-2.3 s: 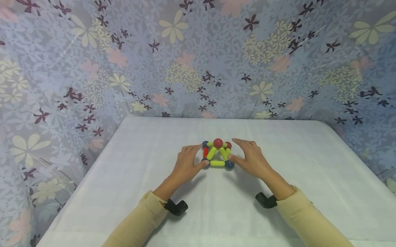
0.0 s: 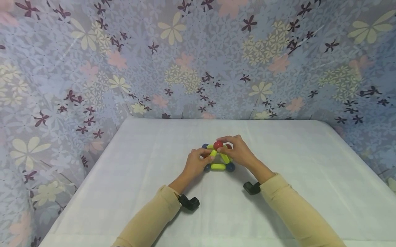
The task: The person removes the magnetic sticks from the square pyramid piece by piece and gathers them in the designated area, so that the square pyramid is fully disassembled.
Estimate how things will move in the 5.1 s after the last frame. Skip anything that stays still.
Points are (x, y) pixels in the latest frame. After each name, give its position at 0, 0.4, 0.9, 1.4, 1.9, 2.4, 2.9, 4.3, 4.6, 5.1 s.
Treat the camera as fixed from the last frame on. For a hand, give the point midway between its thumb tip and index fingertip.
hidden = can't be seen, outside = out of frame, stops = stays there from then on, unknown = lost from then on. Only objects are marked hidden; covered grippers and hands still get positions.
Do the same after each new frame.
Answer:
magnetic stick-and-ball pyramid structure: (218, 158) (218, 160) (218, 159) (218, 160) (218, 163) (217, 165) (218, 166) (218, 170) stops
red magnetic ball: (218, 145) (218, 148) (219, 147) (219, 147) (220, 150) (221, 152) (221, 151) (219, 155) stops
lime-green magnetic stick: (210, 147) (210, 147) (210, 147) (210, 147) (211, 153) (211, 155) (211, 155) (209, 161) (206, 160) (199, 161)
left hand: (218, 154) (218, 157) (216, 157) (213, 160) (217, 165) (212, 163) (215, 152) (217, 162) (212, 159) (206, 161)
right hand: (221, 145) (221, 148) (222, 146) (222, 147) (224, 149) (223, 151) (224, 152) (221, 155) stops

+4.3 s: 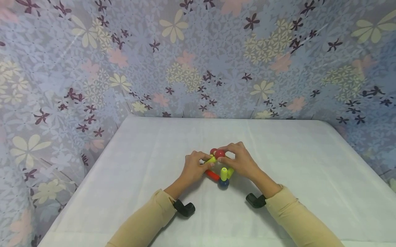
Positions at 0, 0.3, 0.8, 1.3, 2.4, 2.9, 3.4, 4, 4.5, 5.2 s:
magnetic stick-and-ball pyramid structure: (219, 169) (218, 170) (217, 169) (220, 169) (221, 169) (221, 171) (221, 171) (218, 172) (214, 172) (199, 169)
red magnetic ball: (220, 154) (221, 154) (220, 155) (224, 148) (223, 146) (220, 147) (221, 148) (230, 145) (242, 148) (235, 161)
lime-green magnetic stick: hidden hidden hidden (217, 152) (217, 152) (214, 154) (214, 155) (205, 152) (200, 152) (188, 148)
lime-green magnetic stick: (211, 161) (208, 159) (201, 160) (204, 168) (176, 172) stops
left hand: (218, 161) (213, 159) (207, 160) (211, 168) (222, 150) (220, 154) (219, 154) (211, 153) (207, 152) (194, 147)
right hand: (222, 155) (223, 153) (222, 154) (226, 147) (227, 144) (223, 147) (223, 147) (232, 144) (244, 146) (240, 162)

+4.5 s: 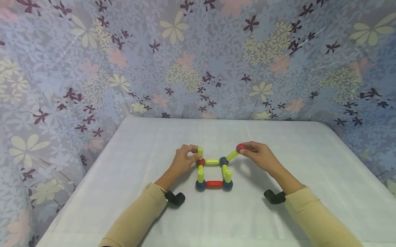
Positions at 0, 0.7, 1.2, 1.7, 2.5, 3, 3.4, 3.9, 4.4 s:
magnetic stick-and-ball pyramid structure: (213, 172) (198, 169) (198, 169) (199, 170) (192, 171) (190, 171) (190, 171) stops
red magnetic ball: (241, 148) (234, 162) (234, 160) (234, 161) (229, 162) (227, 162) (226, 162) (237, 160) (240, 150)
lime-green magnetic stick: (200, 152) (187, 149) (187, 148) (184, 149) (177, 150) stops
left hand: (206, 153) (193, 148) (192, 144) (214, 132) (223, 151) (221, 160) (219, 161) stops
right hand: (243, 147) (240, 162) (239, 159) (238, 160) (233, 162) (231, 162) (230, 162) (240, 160) (244, 150)

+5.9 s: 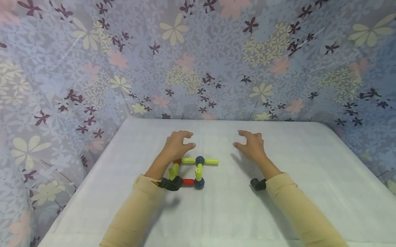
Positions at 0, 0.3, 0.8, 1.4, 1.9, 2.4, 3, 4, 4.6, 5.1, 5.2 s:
magnetic stick-and-ball pyramid structure: (188, 172) (188, 172) (188, 172) (189, 173) (211, 177) (225, 180) (225, 180) (230, 182) stops
lime-green magnetic stick: (177, 151) (177, 151) (175, 151) (177, 152) (198, 156) (211, 157) (202, 164) (206, 166) (198, 160) (202, 143) (202, 143)
left hand: (199, 140) (185, 144) (182, 149) (185, 151) (205, 155) (219, 157) (207, 164) (211, 167) (203, 160) (207, 143) (207, 142)
right hand: (241, 137) (218, 148) (197, 158) (197, 162) (217, 166) (231, 168) (232, 168) (222, 168) stops

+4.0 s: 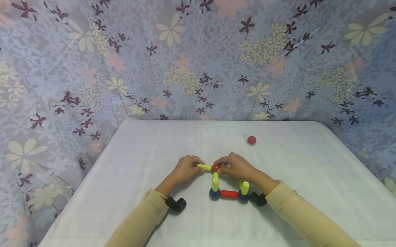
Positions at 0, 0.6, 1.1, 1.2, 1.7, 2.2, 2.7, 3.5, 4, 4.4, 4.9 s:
lime-green magnetic stick: (204, 167) (196, 161) (201, 143) stops
lime-green magnetic stick: (215, 185) (215, 185) (215, 185) (215, 185) (215, 185) (215, 185) (214, 183) (206, 161) (209, 159) (210, 159) (211, 165)
left hand: (209, 167) (201, 161) (205, 144) (205, 142) (204, 139) (216, 173) (221, 184) (213, 161) (216, 159) (218, 158) (216, 163)
right hand: (221, 168) (220, 168) (221, 169) (221, 169) (221, 169) (221, 169) (222, 168) (239, 171) (228, 166) (226, 169) (237, 171)

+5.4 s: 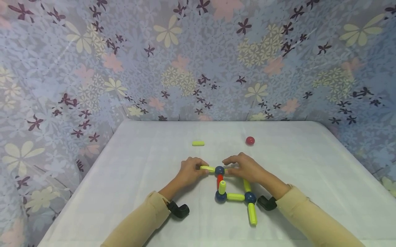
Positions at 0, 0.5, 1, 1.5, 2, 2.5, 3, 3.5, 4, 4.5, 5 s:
magnetic stick-and-ball pyramid structure: (235, 185) (234, 187) (235, 187) (235, 188) (235, 188) (235, 188) (235, 188) (231, 186) (223, 184) stops
lime-green magnetic stick: (208, 169) (209, 170) (196, 158) (198, 146) stops
left hand: (213, 168) (214, 170) (203, 157) (203, 146) (202, 142) (213, 161) (230, 189) (221, 179) (215, 162) stops
right hand: (229, 168) (224, 170) (225, 171) (225, 171) (225, 171) (225, 171) (225, 170) (229, 168) (240, 172) (226, 171) (227, 173)

